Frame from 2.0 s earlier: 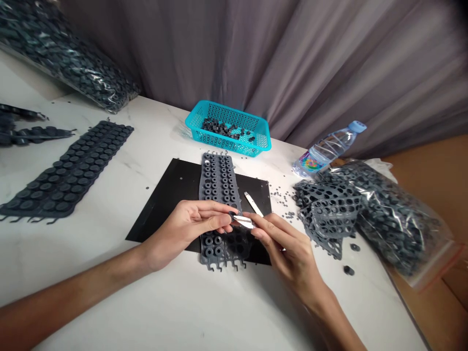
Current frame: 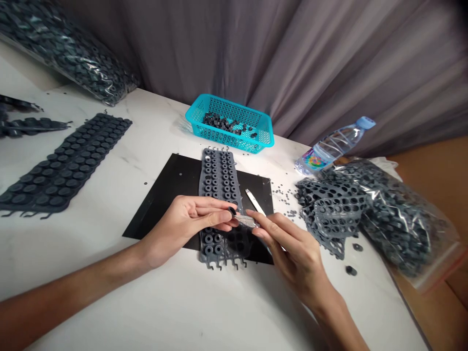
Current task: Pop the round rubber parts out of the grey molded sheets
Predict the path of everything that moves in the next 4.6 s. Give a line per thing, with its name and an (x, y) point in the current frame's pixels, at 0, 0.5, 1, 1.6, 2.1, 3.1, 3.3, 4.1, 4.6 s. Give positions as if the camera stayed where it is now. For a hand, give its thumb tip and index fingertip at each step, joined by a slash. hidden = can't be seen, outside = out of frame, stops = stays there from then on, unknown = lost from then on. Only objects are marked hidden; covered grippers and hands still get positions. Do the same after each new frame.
pink-handled metal snips: (248, 221) (247, 221) (249, 222) (251, 222) (250, 223) (273, 199) (281, 199) stops
small round black rubber part: (232, 212) (232, 212) (233, 213) (233, 212) (232, 213) (234, 214) (233, 215) (227, 220) hidden
left hand: (232, 214)/(235, 206) (232, 214)/(235, 207) (233, 215)/(238, 209) (233, 214)/(238, 208) (232, 215)/(237, 208) (233, 216)/(235, 209) (233, 221)/(236, 211) (229, 227)/(231, 218) (222, 184)/(221, 178)
right hand: (260, 233)/(249, 212) (259, 234)/(249, 211) (259, 235)/(249, 212) (263, 233)/(253, 211) (260, 235)/(251, 212) (281, 209)/(273, 199) (283, 204)/(280, 202) (282, 207)/(281, 197) (288, 214)/(283, 193)

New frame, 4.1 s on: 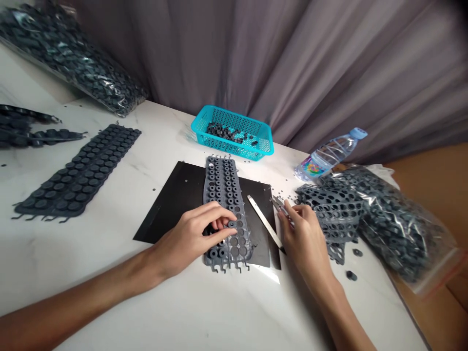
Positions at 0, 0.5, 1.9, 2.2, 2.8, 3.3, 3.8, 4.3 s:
pink-handled metal snips: (282, 209) (291, 205) (290, 208) (290, 217) stops
white pen-shaped craft knife: (265, 222) (265, 222) (265, 222) (264, 219) (299, 217) (285, 243) (282, 241) (281, 245)
left hand: (234, 231)/(235, 222) (226, 190)/(226, 185) (232, 229)/(232, 218) (229, 229)/(234, 219) (231, 228)/(238, 223) (231, 226)/(239, 222) (231, 226)/(238, 222) (232, 221)/(235, 223)
right hand: (283, 213)/(282, 203) (289, 220)/(284, 199) (286, 215)/(279, 208) (271, 232)/(276, 225) (277, 218)/(278, 223) (249, 227)/(251, 228) (246, 223)/(245, 229) (245, 224)/(243, 229)

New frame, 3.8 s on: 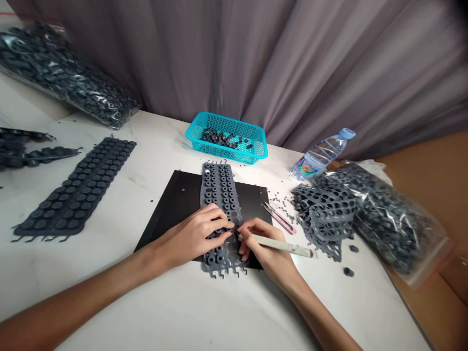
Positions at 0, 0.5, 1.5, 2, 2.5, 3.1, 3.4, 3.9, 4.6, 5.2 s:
white pen-shaped craft knife: (278, 245) (277, 249) (276, 252) (275, 251) (274, 251) (271, 257) (293, 252) (280, 252) (277, 254) (277, 256)
right hand: (242, 230)/(242, 235) (242, 231)/(241, 235) (242, 234)/(241, 237) (241, 236)/(241, 238) (241, 236)/(241, 239) (241, 238)/(243, 244) (256, 232)/(255, 228) (246, 235)/(246, 234) (245, 237)/(248, 240) (243, 240)/(246, 242)

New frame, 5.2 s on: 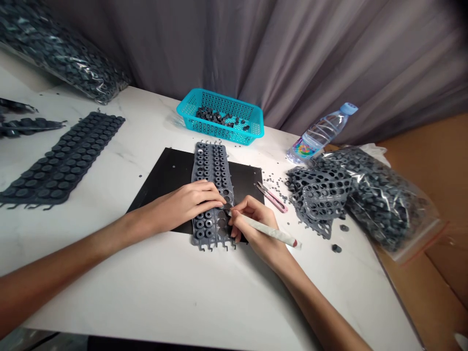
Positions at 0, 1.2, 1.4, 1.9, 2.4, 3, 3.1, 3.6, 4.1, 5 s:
white pen-shaped craft knife: (265, 229) (261, 238) (271, 229) (267, 229) (265, 232) (262, 233) (262, 233) (268, 228) (269, 228) (265, 232)

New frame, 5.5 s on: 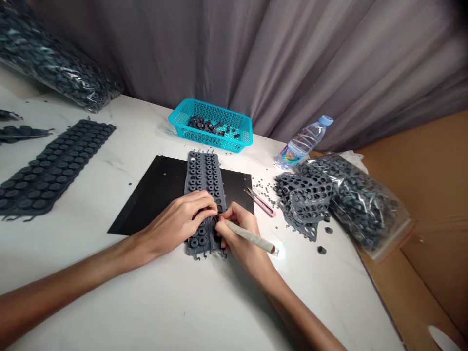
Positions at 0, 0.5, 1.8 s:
white pen-shaped craft knife: (247, 235) (261, 226) (256, 228)
right hand: (219, 222)/(224, 225) (229, 216)/(230, 216) (222, 220)/(221, 218)

